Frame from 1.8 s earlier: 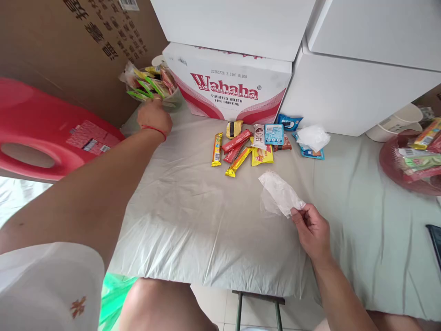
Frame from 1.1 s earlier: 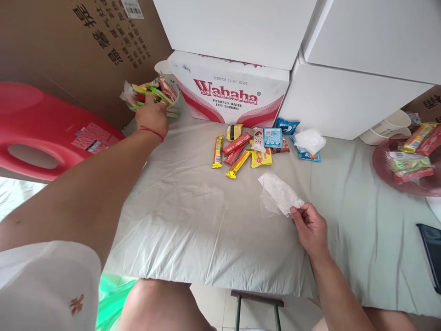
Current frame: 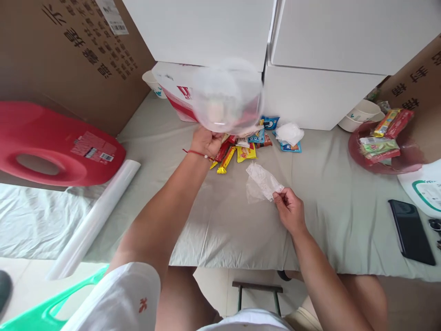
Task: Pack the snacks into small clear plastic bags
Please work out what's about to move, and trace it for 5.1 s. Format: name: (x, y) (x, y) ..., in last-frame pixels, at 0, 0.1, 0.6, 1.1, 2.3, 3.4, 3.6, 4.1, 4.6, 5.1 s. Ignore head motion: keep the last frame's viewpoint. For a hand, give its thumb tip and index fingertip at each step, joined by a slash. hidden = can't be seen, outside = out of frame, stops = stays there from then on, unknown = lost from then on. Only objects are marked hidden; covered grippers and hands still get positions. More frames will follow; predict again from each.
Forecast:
clear plastic tub: (226, 97) (204, 82) (203, 181) (288, 221) (369, 133) (383, 112) stops
small clear plastic bag: (263, 183) (263, 183) (262, 183) (257, 183) (257, 183) (257, 183) (257, 183) (253, 183) (239, 200) (242, 198)
bunch of green-edged wafer packets: (217, 112) (220, 109) (222, 124) stops
left hand: (215, 114)/(210, 123) (215, 113)/(208, 122) (202, 177)/(204, 179) (263, 213)/(261, 209) (251, 206)/(255, 209) (249, 204)/(255, 206) (243, 196)/(248, 197) (242, 187)/(240, 195) (245, 193)/(246, 197) (229, 182)/(236, 192)
right hand: (274, 194)/(277, 199) (274, 194)/(277, 199) (272, 203)/(272, 194) (302, 262)/(294, 256) (363, 155)/(355, 158) (353, 146)/(354, 142) (312, 185)/(309, 186) (264, 196)/(265, 193) (255, 197)/(261, 192) (266, 193)/(271, 193)

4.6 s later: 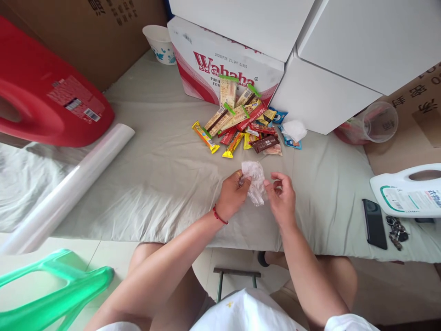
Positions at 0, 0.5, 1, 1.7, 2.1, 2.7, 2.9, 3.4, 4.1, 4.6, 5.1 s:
small clear plastic bag: (254, 181) (259, 179) (248, 177) (258, 179) (266, 185) (255, 180) (260, 194) (251, 201) (282, 168) (277, 179) (258, 179)
left hand: (252, 178)/(251, 182) (239, 165)/(243, 176) (246, 163)/(249, 172) (240, 155)/(242, 163) (238, 152)/(239, 162) (237, 154)/(243, 167) (248, 186)/(246, 170) (220, 193)/(224, 178) (254, 207)/(251, 203) (266, 193)/(256, 196) (231, 163)/(227, 180)
right hand: (263, 182)/(266, 179) (274, 179)/(276, 181) (271, 170)/(271, 169) (283, 181)/(286, 180) (306, 187)/(310, 188) (252, 183)/(249, 183) (278, 174)/(279, 176) (288, 182)/(292, 183) (276, 164)/(283, 168) (271, 167)/(273, 171) (291, 175)/(297, 176)

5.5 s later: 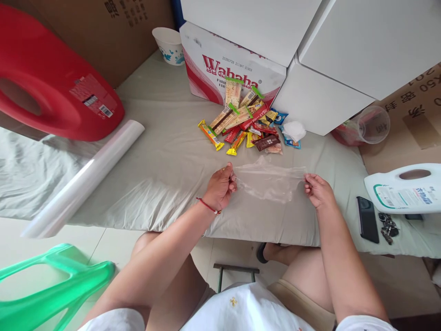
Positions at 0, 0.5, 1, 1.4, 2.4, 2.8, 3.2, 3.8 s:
small clear plastic bag: (269, 181) (265, 178) (265, 188) (262, 203) (257, 206) (257, 203) (256, 201) (258, 194)
left hand: (237, 156)/(230, 173) (243, 165)/(238, 177) (228, 162)/(226, 172) (232, 172)/(232, 177) (229, 173)/(227, 180) (230, 173)/(228, 178) (228, 175)/(226, 179) (240, 176)/(247, 173)
right hand: (305, 172)/(310, 176) (288, 177)/(289, 178) (293, 206)/(296, 203) (309, 195)/(306, 191) (271, 179)/(258, 164) (270, 156)/(273, 155) (263, 147)/(269, 149) (259, 138)/(266, 140)

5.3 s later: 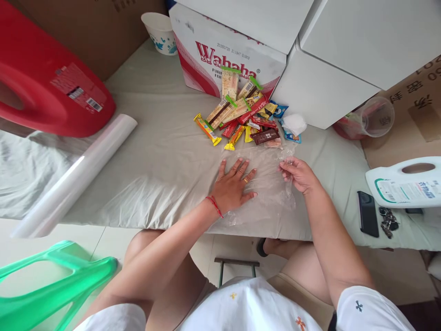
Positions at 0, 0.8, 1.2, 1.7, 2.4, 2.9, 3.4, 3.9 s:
small clear plastic bag: (263, 190) (267, 184) (268, 187) (256, 196) (250, 198) (253, 195) stops
dark brown snack bar: (265, 136) (265, 136) (265, 136) (265, 136) (265, 136) (263, 136) (288, 140) (275, 165)
left hand: (256, 192)/(255, 170) (254, 188)/(252, 165) (248, 170)/(251, 160) (241, 172)/(250, 167) (233, 159)/(230, 148) (255, 180)/(254, 167) (253, 182)/(254, 169) (248, 172)/(249, 163)

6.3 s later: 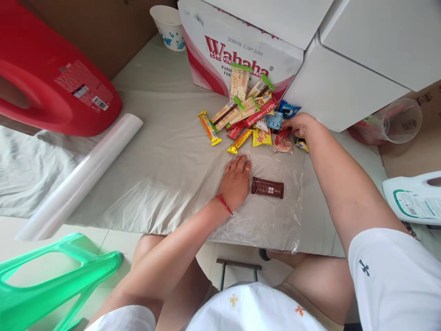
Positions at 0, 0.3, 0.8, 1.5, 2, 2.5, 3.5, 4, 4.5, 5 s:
small clear plastic bag: (260, 204) (260, 204) (260, 204) (258, 206) (261, 203) (270, 203) (263, 208) (286, 208) (283, 210) (282, 209)
dark brown snack bar: (267, 188) (267, 188) (267, 188) (267, 188) (267, 188) (267, 188) (268, 194) (275, 194) stops
pink and brown snack bar: (284, 136) (289, 135) (273, 183) (268, 182) (268, 182) (268, 182) (267, 183) (272, 183) stops
left hand: (246, 173)/(250, 162) (246, 174)/(250, 163) (240, 167)/(246, 157) (243, 161)/(239, 144) (237, 155)/(238, 154) (245, 164)/(245, 148) (237, 197)/(241, 199) (268, 196)/(272, 187) (265, 195)/(267, 189) (267, 192)/(264, 193)
right hand: (277, 125)/(282, 124) (290, 118)/(293, 115) (277, 180)/(270, 177) (275, 166)/(272, 157) (279, 167)/(281, 167) (279, 167)/(280, 167) (291, 185)/(281, 186) (303, 180)/(296, 174) (292, 186)/(293, 186) (298, 187)/(297, 171)

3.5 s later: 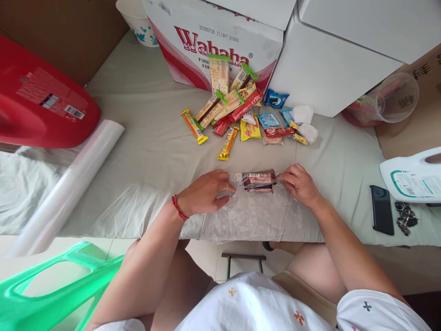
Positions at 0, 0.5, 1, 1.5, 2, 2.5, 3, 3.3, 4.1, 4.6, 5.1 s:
small clear plastic bag: (252, 204) (272, 201) (270, 203) (269, 203) (266, 203) (267, 205) (263, 194) (263, 191) (252, 178) (250, 177) (262, 180)
left hand: (229, 195)/(233, 196) (259, 190)/(264, 181) (257, 190)/(260, 183) (258, 187)/(257, 188) (260, 189)/(261, 192) (258, 190)/(264, 192) (255, 190)/(263, 188) (259, 218)/(261, 194) (242, 173)/(242, 165) (225, 163)/(223, 163) (251, 185)/(264, 179)
right hand: (284, 178)/(274, 179) (294, 171)/(288, 165) (285, 178)/(287, 178) (290, 179)/(288, 163) (292, 189)/(282, 186) (283, 222)/(277, 223) (268, 163)/(265, 165) (267, 165)/(264, 167) (266, 165)/(262, 168) (267, 163)/(266, 170) (272, 164)/(270, 168)

